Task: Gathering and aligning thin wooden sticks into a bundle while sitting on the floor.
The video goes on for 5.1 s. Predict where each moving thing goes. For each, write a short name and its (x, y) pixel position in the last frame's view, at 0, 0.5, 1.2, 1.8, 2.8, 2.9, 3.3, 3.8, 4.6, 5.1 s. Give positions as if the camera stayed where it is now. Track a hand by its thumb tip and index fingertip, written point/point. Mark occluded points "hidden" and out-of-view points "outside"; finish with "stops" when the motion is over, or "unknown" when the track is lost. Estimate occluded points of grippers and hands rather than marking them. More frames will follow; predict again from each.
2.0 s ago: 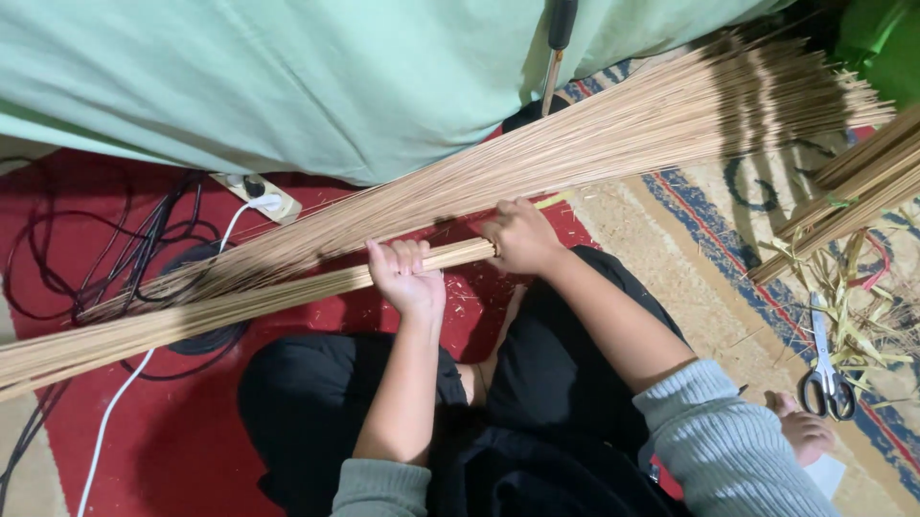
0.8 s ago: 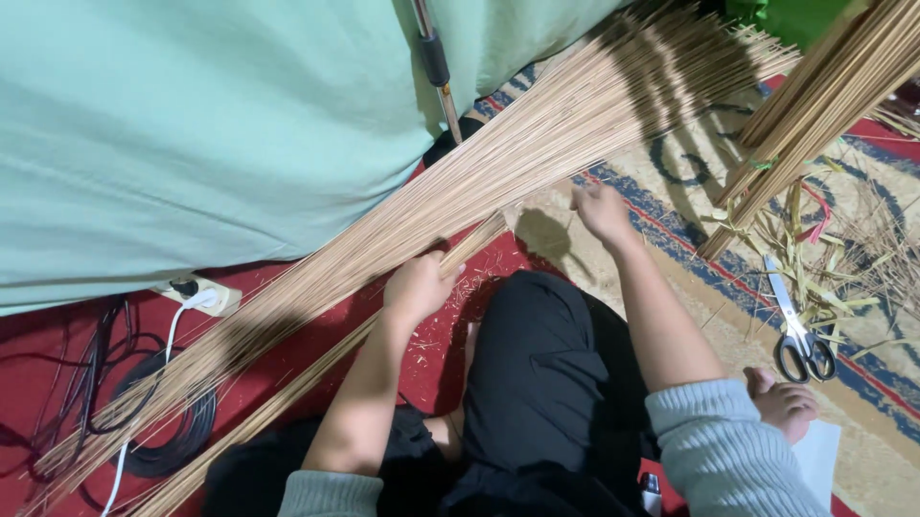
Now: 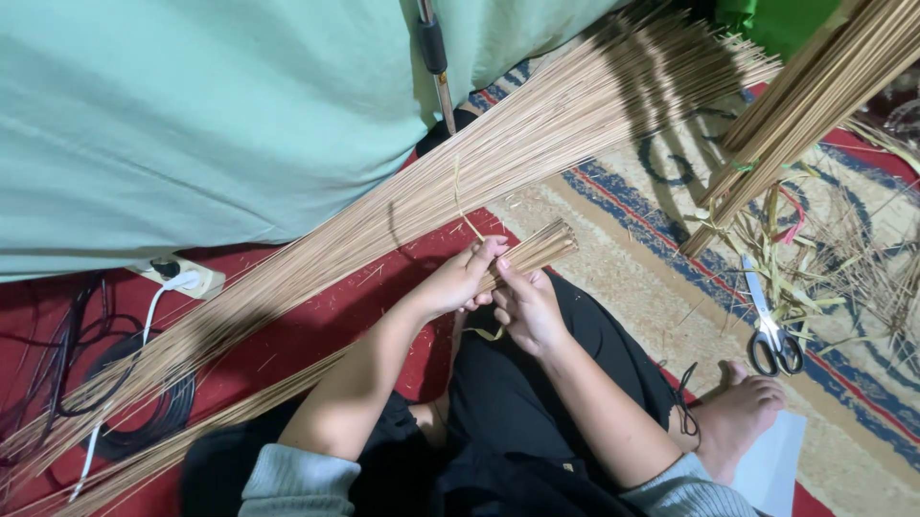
small bundle of thin wooden sticks: (295, 385) (299, 379) (303, 389) (310, 389) (297, 404) stops
yellow-green leaf tying strip: (484, 244) (510, 265) (519, 281) (533, 298) (533, 313) (536, 308) (551, 309) (527, 299) (533, 297) (539, 319)
left hand: (491, 233)/(508, 242) (501, 246)/(503, 239) (513, 306)/(507, 308) (517, 315)/(510, 308) (527, 317)/(531, 319) (527, 311)/(534, 311) (525, 325)/(534, 314) (538, 311)/(538, 306) (530, 316)/(531, 276) (533, 333)/(533, 327)
right hand: (494, 260)/(503, 276) (512, 277)/(507, 276) (567, 314)/(557, 308) (561, 344)/(565, 346) (532, 331)/(536, 327) (535, 331)/(540, 328) (537, 309)/(542, 322) (535, 329)/(541, 313) (539, 318)/(541, 316) (535, 332)/(537, 330)

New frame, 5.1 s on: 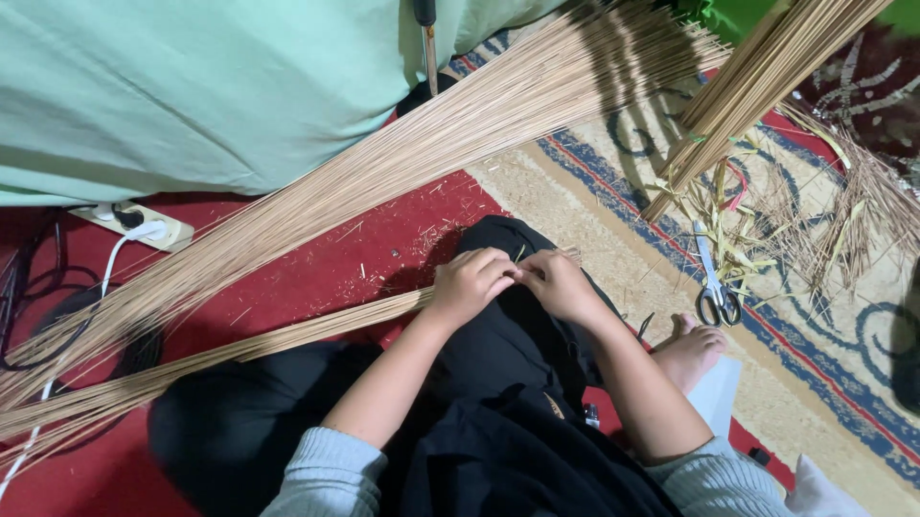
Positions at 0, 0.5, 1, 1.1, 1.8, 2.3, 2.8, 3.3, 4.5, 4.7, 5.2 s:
left hand: (513, 274)/(513, 267) (502, 266)/(500, 269) (492, 279)/(490, 279) (488, 279)/(488, 278) (511, 271)/(510, 272) (513, 264)/(508, 265) (507, 262)/(503, 260) (511, 267)/(504, 260) (500, 249)/(500, 268) (500, 252)/(504, 270) (518, 279)/(504, 285)
right hand: (513, 276)/(514, 276) (517, 273)/(518, 267) (526, 265)/(520, 251) (526, 267)/(521, 252) (528, 272)/(524, 257) (519, 269)/(527, 237) (519, 262)/(519, 258) (512, 278)/(518, 277) (512, 266)/(516, 261) (514, 267)/(518, 261) (521, 258)/(524, 251)

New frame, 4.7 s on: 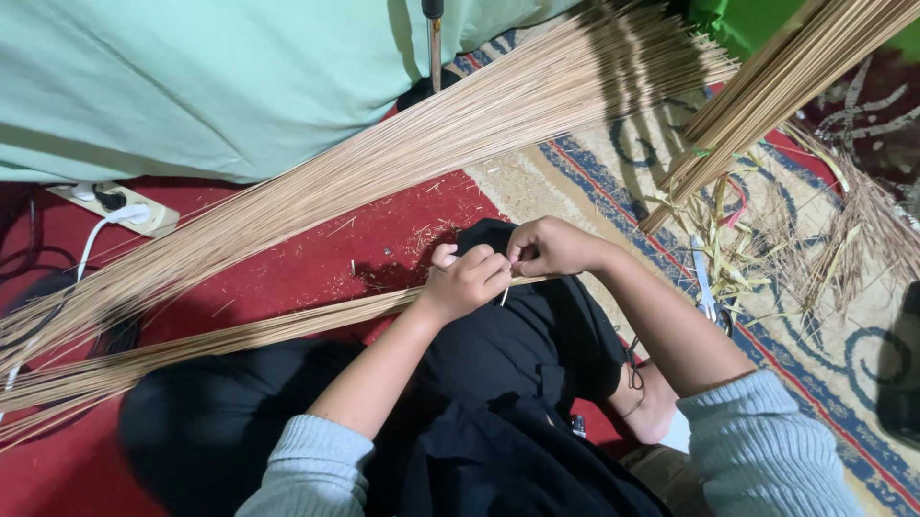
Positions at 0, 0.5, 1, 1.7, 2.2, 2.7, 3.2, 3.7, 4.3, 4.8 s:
small bundle of thin wooden sticks: (270, 327) (275, 329) (250, 330) (188, 387) (110, 399) (70, 171) outside outside outside (854, 13)
yellow-green leaf tying strip: (507, 284) (514, 279) (517, 278) (526, 296) (474, 268) hidden hidden hidden hidden hidden
left hand: (497, 257)/(499, 276) (513, 285)/(498, 291) (517, 286)/(501, 288) (415, 320)/(404, 315) (342, 284)/(343, 287) (396, 328)/(331, 290) (386, 270)/(374, 279) (391, 226)/(383, 243) (448, 178)/(451, 179) (699, 157)/(697, 149)
right hand: (510, 272)/(514, 266) (517, 263)/(520, 256) (513, 260)/(518, 251) (502, 299)/(508, 274) (468, 266)/(472, 255) (292, 348)/(302, 342) (266, 242)/(282, 253) (222, 168)/(239, 168) (367, 68)/(390, 105) (821, 27)/outside

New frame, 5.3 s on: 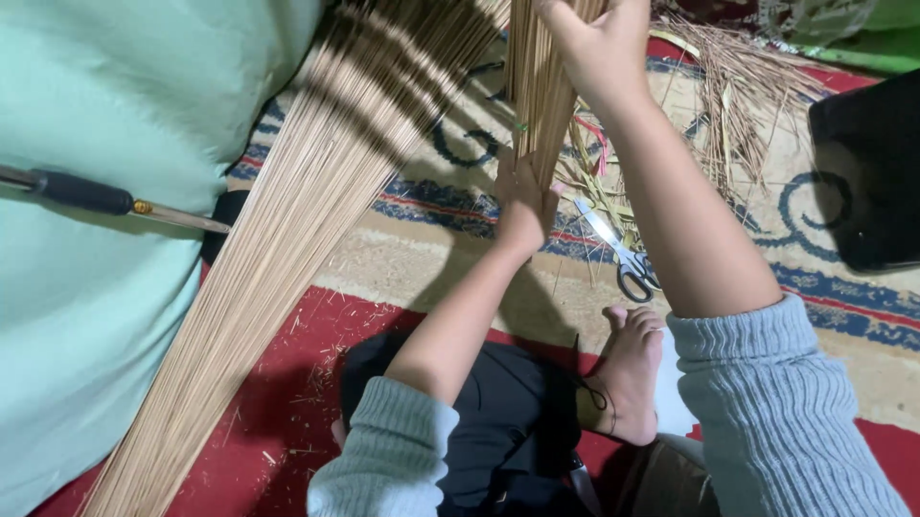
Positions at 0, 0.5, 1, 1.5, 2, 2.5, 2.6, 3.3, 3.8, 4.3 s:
small bundle of thin wooden sticks: (546, 50) (548, 41) (530, 53) (524, 148) stops
single thin wooden stick: hidden hidden hidden hidden hidden hidden hidden (173, 467) outside outside
left hand: (549, 185)/(533, 155) (541, 190)/(534, 205) (534, 225)/(524, 257) (390, 296)/(388, 293) outside (169, 484)/(157, 488) (170, 478)/(160, 487) (164, 498)/(141, 493) outside outside
right hand: outside (525, 26)/(533, 11) (506, 84)/(563, 14) (523, 98)/(580, 63) (220, 399)/(205, 398) (232, 381)/(224, 381) (233, 380)/(227, 380) (212, 403)/(198, 408) (218, 448)/(195, 461) (244, 475)/(238, 477)

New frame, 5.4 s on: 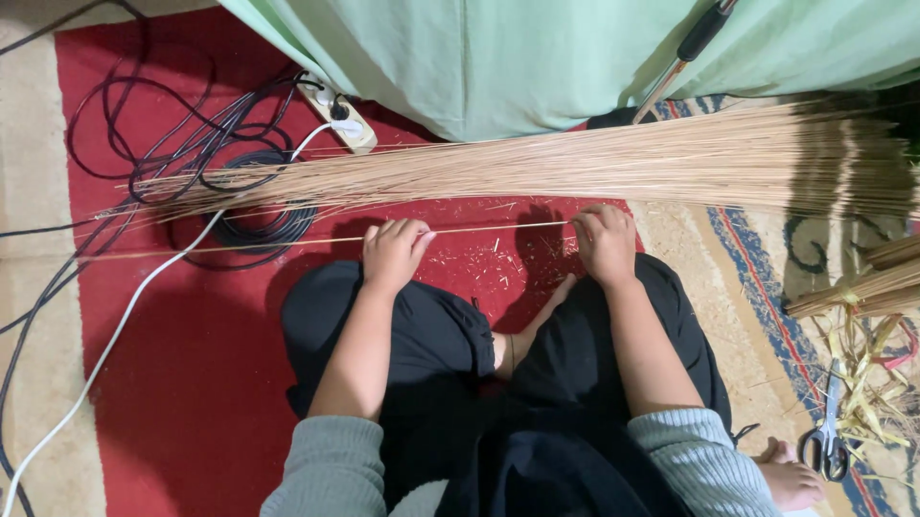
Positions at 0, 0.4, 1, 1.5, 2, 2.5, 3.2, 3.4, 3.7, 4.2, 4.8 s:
single thin wooden stick: (424, 233) (441, 248) (442, 248) (444, 241) (441, 245) (445, 245) (445, 245) (445, 245) (444, 243) (443, 249) (468, 239)
left hand: (432, 238)/(425, 231) (481, 247)/(476, 247) (477, 245)/(474, 246) (470, 243)/(479, 239) (479, 246)/(478, 239) (470, 239)/(463, 243) (476, 246)/(468, 245) (472, 242)/(465, 244) (482, 251)/(469, 242) (471, 240)/(459, 251) (468, 238)/(465, 240)
right hand: (574, 223)/(575, 221) (528, 250)/(526, 246) (536, 242)/(531, 236) (533, 244)/(522, 238) (531, 248)/(524, 239) (523, 247)/(512, 240) (523, 248)/(514, 245) (520, 250)/(514, 247) (524, 250)/(512, 243) (521, 260)/(510, 251) (539, 236)/(535, 233)

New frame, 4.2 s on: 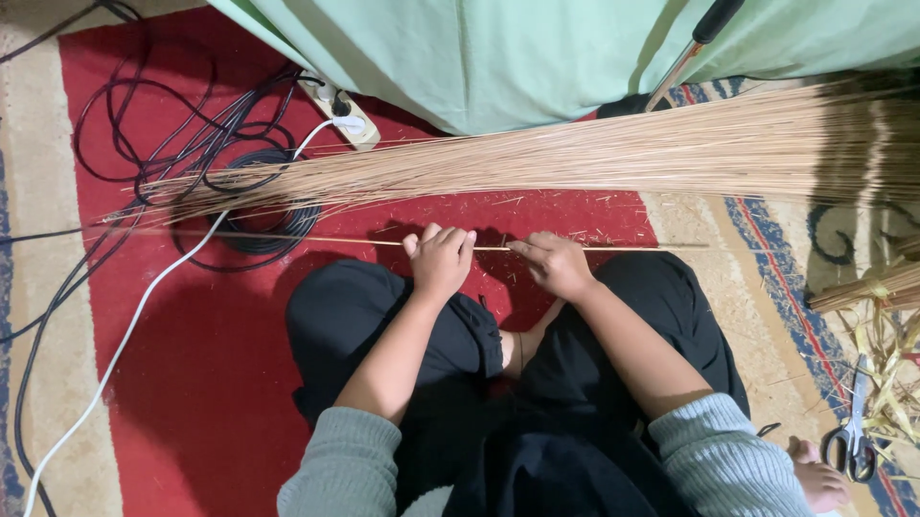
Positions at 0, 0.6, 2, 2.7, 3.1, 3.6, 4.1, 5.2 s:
single thin wooden stick: (446, 247) (471, 236) (480, 222) (486, 230) (486, 232) (487, 219) (478, 226) (501, 254)
left hand: (474, 237)/(462, 249) (471, 236)/(468, 237) (421, 231)/(412, 230) (448, 235)/(439, 235) (428, 216)/(419, 231) (432, 232)/(431, 228) (351, 231)/(352, 230) (448, 194)/(449, 185)
right hand: (526, 257)/(514, 248) (544, 232)/(541, 229) (550, 223)/(545, 221) (536, 225)/(530, 224) (531, 230)/(525, 230) (568, 221)/(563, 215) (561, 233)/(553, 228) (547, 177)/(537, 170)

